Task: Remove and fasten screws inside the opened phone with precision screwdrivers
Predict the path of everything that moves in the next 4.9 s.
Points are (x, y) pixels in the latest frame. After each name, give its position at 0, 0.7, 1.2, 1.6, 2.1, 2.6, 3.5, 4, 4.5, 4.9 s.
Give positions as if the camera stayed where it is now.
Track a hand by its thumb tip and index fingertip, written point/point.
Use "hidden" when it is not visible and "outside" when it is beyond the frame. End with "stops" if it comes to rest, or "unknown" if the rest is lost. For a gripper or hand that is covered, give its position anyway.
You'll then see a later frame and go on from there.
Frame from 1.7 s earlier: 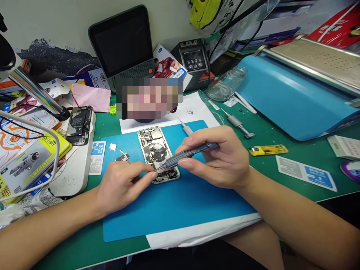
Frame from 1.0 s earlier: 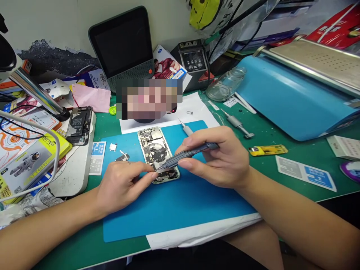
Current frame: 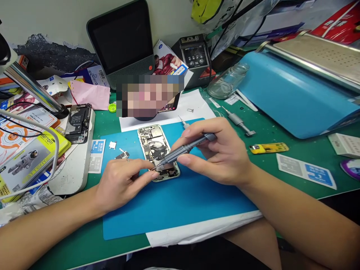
dark gray precision screwdriver: (183, 151) (205, 138) (193, 152) (180, 158) (179, 159) (177, 160) (171, 166) (170, 167) (171, 166) (172, 164)
left hand: (157, 173)/(154, 171) (163, 197)/(157, 194) (165, 201)/(159, 175) (166, 201)/(159, 175) (166, 200)/(160, 176) (166, 201)/(160, 176) (166, 200)/(160, 176) (165, 199)/(158, 177) stops
right hand: (177, 158)/(184, 141) (193, 142)/(212, 122) (182, 157)/(187, 144) (175, 163)/(168, 157) (173, 162)/(167, 154) (176, 164)/(161, 155) (172, 169)/(158, 159) (172, 176)/(157, 161) (172, 171)/(156, 162) (172, 170)/(157, 153)

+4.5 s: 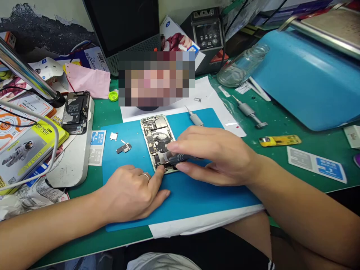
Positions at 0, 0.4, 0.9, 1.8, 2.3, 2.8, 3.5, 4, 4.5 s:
dark gray precision screwdriver: (179, 158) (180, 156) (181, 156) (180, 160) (179, 157) (180, 152) (183, 152) (172, 154) (169, 153)
right hand: (178, 163)/(164, 153) (178, 162)/(164, 143) (180, 160)/(163, 147) (181, 165)/(164, 156) (178, 164)/(160, 148) (174, 162)/(160, 140) (172, 161)/(168, 154) (166, 162)/(164, 162) (162, 161)/(159, 157)

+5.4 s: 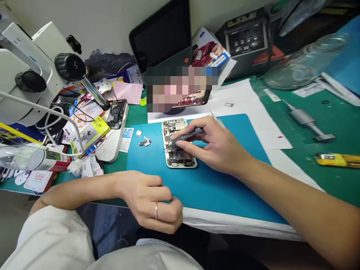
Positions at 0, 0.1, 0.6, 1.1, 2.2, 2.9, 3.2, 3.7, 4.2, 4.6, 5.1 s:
dark gray precision screwdriver: (184, 137) (184, 137) (184, 137) (184, 138) (183, 146) (179, 150) (179, 151) (179, 151) (178, 151) (179, 150) (184, 141)
left hand: (173, 216)/(164, 217) (174, 235)/(159, 229) (134, 227)/(124, 253) (116, 218)/(105, 237) (161, 171)/(165, 166) (163, 173)/(165, 172) (162, 172)/(166, 173) (161, 174)/(165, 171) (162, 173)/(165, 173) (162, 174)/(165, 170) (160, 172)/(165, 167)
right hand: (178, 143)/(184, 135) (177, 144)/(183, 135) (177, 144)/(183, 135) (177, 145)/(184, 136) (176, 150)/(190, 139) (174, 157)/(182, 146) (173, 159)/(181, 148) (173, 159)/(181, 147) (171, 160)/(182, 147) (171, 159)/(182, 146) (176, 148)/(187, 135)

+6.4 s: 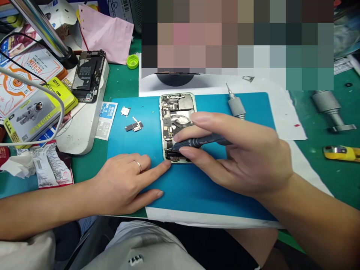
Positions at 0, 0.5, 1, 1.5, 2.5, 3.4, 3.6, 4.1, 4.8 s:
dark gray precision screwdriver: (197, 143) (190, 145) (185, 144) hidden hidden (195, 134) (196, 143) (191, 145) (184, 144)
left hand: (161, 191)/(168, 165) (162, 191)/(169, 165) (158, 188)/(167, 165) (156, 186)/(166, 167) (157, 187)/(165, 167) (158, 186)/(167, 164) (158, 186)/(162, 170) (158, 185)/(163, 169) (159, 187)/(168, 163)
right hand: (180, 150)/(183, 109) (177, 155)/(172, 124) (179, 151)/(162, 132) (177, 156)/(160, 142) (172, 154)/(155, 142) (179, 145)/(161, 123) (170, 157)/(158, 136) (186, 151)/(167, 139) (180, 150)/(160, 135)

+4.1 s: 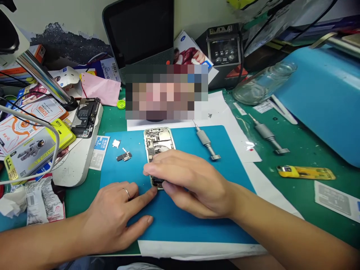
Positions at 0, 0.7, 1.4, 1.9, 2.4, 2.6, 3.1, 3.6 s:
dark gray precision screwdriver: (159, 181) (155, 180) hidden hidden (223, 200) hidden hidden hidden
left hand: (150, 215)/(154, 197) (151, 216)/(158, 191) (150, 215)/(153, 201) (152, 212)/(159, 194) (150, 216)/(159, 191) (150, 219)/(157, 194) (148, 219)/(152, 193) (116, 249)/(123, 235)
right hand: (164, 182)/(144, 175) (161, 181)/(141, 171) (158, 191)/(145, 188) unknown

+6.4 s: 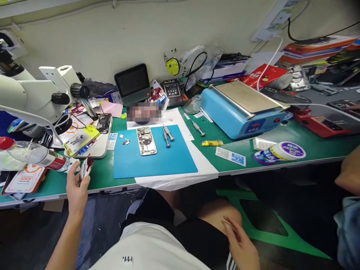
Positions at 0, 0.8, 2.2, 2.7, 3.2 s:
red and white snack packet: (85, 168) (145, 216) (109, 179) (89, 169) (85, 169)
left hand: (87, 174)/(79, 161) (140, 224)/(154, 213) (101, 185)/(110, 172) (97, 174)/(90, 162) (114, 179)/(114, 168)
right hand: (225, 224)/(223, 216) (164, 221)/(155, 221) (208, 238)/(196, 225) unknown

